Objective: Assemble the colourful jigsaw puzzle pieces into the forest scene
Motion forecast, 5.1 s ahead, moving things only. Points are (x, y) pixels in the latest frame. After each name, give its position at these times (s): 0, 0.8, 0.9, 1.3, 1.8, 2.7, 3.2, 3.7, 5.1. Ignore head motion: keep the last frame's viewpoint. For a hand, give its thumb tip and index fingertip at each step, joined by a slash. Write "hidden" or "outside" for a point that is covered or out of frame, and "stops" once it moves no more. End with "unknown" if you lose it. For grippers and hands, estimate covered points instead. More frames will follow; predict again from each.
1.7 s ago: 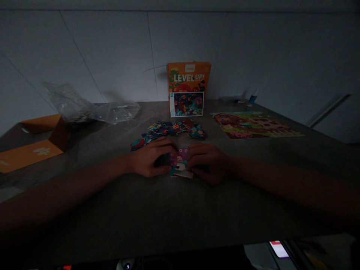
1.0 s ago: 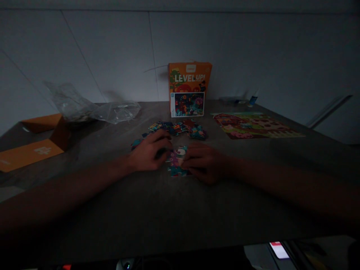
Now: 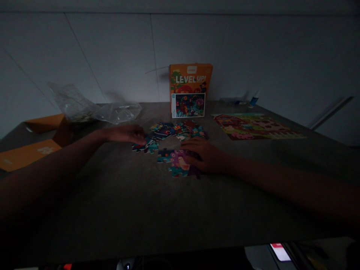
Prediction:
teal puzzle piece with white figure: hidden (146, 129) (146, 125) (178, 144) (175, 146) (169, 152) (163, 168) (166, 171) (175, 177)
left hand: (147, 143)/(142, 141) (146, 129)/(143, 125) (145, 126)/(143, 118) (171, 147)/(173, 143) (170, 151)/(174, 136) (163, 155)/(170, 142) (158, 161)/(161, 160) (161, 179)/(166, 168) (168, 188)/(173, 174)
right hand: (185, 158)/(178, 151) (185, 157)/(179, 153) (185, 158)/(179, 153) (185, 158)/(180, 144) (185, 156)/(176, 139) (185, 159)/(173, 144) (185, 159)/(174, 151) (185, 158)/(175, 152) (185, 159)/(177, 157)

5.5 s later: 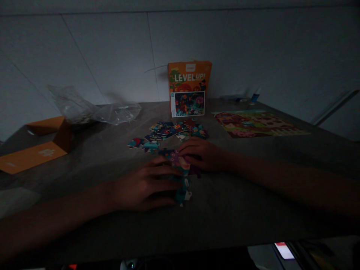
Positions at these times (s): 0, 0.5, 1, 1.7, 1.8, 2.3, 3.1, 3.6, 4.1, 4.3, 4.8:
teal puzzle piece with white figure: (183, 194) (184, 193) (184, 193) (184, 192) (184, 191) (180, 173) (165, 153) stops
light teal puzzle piece with white tab: (150, 147) (150, 147) (150, 147) (150, 147) (150, 147) (150, 147) (151, 147) (151, 147) (153, 144) (166, 162) (165, 163)
left hand: (175, 202)/(184, 191) (175, 199)/(185, 187) (174, 196)/(186, 185) (179, 201)/(187, 173) (179, 198)/(187, 173) (168, 178)/(178, 174) (153, 149)/(152, 138) (155, 150)/(153, 142) (154, 148)/(154, 131) (161, 163)/(169, 145) (167, 168)/(177, 149)
right hand: (185, 158)/(178, 158) (185, 158)/(178, 158) (185, 158)/(178, 158) (185, 158)/(178, 158) (184, 161)/(178, 159) (182, 165)/(178, 160) (184, 164)/(178, 160) (185, 162)/(179, 159) (184, 162)/(175, 154) (186, 165)/(172, 158) (187, 167)/(172, 163)

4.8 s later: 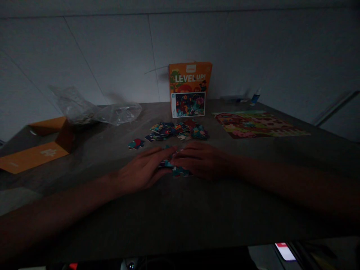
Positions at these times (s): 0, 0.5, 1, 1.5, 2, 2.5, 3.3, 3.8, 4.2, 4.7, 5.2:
light teal puzzle piece with white tab: (166, 164) (168, 164) (168, 171) (174, 190) (183, 192) (185, 191) (185, 191) (184, 191) (184, 191) (179, 193) (179, 193)
left hand: (168, 169)/(177, 149) (166, 162)/(168, 154) (165, 162)/(174, 157) (167, 196)/(182, 172) (174, 199)/(180, 188) (177, 199)/(185, 189) (175, 199)/(187, 187) (176, 197)/(189, 185) (177, 196)/(189, 182) (168, 167)/(176, 162) (166, 160)/(168, 151)
right hand: (187, 168)/(172, 164) (186, 166)/(177, 159) (186, 166)/(178, 162) (186, 165)/(181, 163) (185, 165)/(181, 163) (186, 165)/(180, 163) (186, 164)/(183, 164) (186, 164)/(183, 165) (186, 164)/(184, 165) (194, 149)/(191, 150) (193, 150)/(191, 149)

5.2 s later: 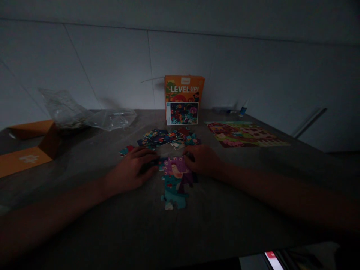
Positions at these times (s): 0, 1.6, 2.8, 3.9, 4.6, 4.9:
red and teal puzzle piece: (127, 151) hidden (140, 148) (149, 152) hidden hidden
right hand: (186, 158)/(184, 157) (186, 158)/(184, 159) (182, 157)/(180, 156) (175, 174)/(162, 159) (174, 168)/(167, 165) (171, 138)/(170, 133)

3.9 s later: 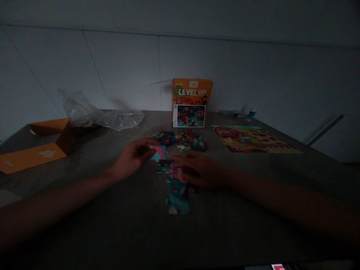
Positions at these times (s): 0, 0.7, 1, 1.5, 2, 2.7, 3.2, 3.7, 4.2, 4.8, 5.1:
red and teal puzzle piece: (158, 153) hidden hidden hidden (138, 146) stops
navy and orange puzzle piece: hidden hidden hidden (167, 137) (170, 140) (164, 134) (167, 147) (168, 149) (169, 153) (166, 145) (164, 142)
left hand: (156, 152)/(158, 147) (161, 150)/(158, 143) (168, 143)/(163, 136) (163, 137)/(166, 136) (164, 143)/(175, 141) (159, 130)/(161, 125) (172, 142)/(172, 136) (176, 152)/(169, 149) (177, 164)/(173, 149) (170, 146)/(166, 146) (165, 147)/(168, 150)
right hand: (181, 176)/(170, 160) (181, 170)/(174, 166) (178, 140)/(177, 135) (174, 144)/(174, 136) (172, 148)/(170, 134) (183, 134)/(182, 133) (175, 140)/(177, 140) (174, 142)/(174, 143) (177, 143)/(175, 144) (181, 136)/(181, 135) (180, 135)/(181, 134)

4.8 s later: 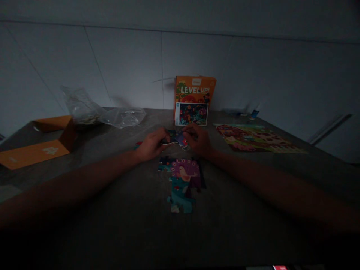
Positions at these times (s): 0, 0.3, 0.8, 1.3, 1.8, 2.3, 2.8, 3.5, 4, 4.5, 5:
navy and orange puzzle piece: (168, 143) (166, 141) (150, 138) (137, 135) (138, 142) stops
purple puzzle piece with red spot: (181, 140) (181, 140) (174, 138) hidden hidden hidden hidden hidden hidden hidden hidden
purple, teal and green puzzle piece: hidden hidden hidden hidden hidden hidden (171, 141) (176, 144) (179, 141) (197, 175) (199, 183)
left hand: (172, 144)/(168, 144) (166, 146)/(170, 149) (164, 139)/(168, 137) (162, 143)/(161, 140) (168, 145)/(163, 142) (169, 147)/(166, 142) (170, 141)/(167, 139) (171, 146)/(174, 139) (171, 145)/(173, 135) (179, 183)/(188, 176) (183, 203)/(201, 168)
right hand: (183, 134)/(183, 133) (182, 133)/(183, 132) (178, 138)/(172, 135) (177, 142)/(177, 142) (178, 141)/(177, 142) (177, 143)/(176, 143) (175, 144)/(177, 144) (179, 135)/(180, 140) (183, 135)/(185, 142) (198, 165)/(206, 173) (197, 176)/(201, 177)

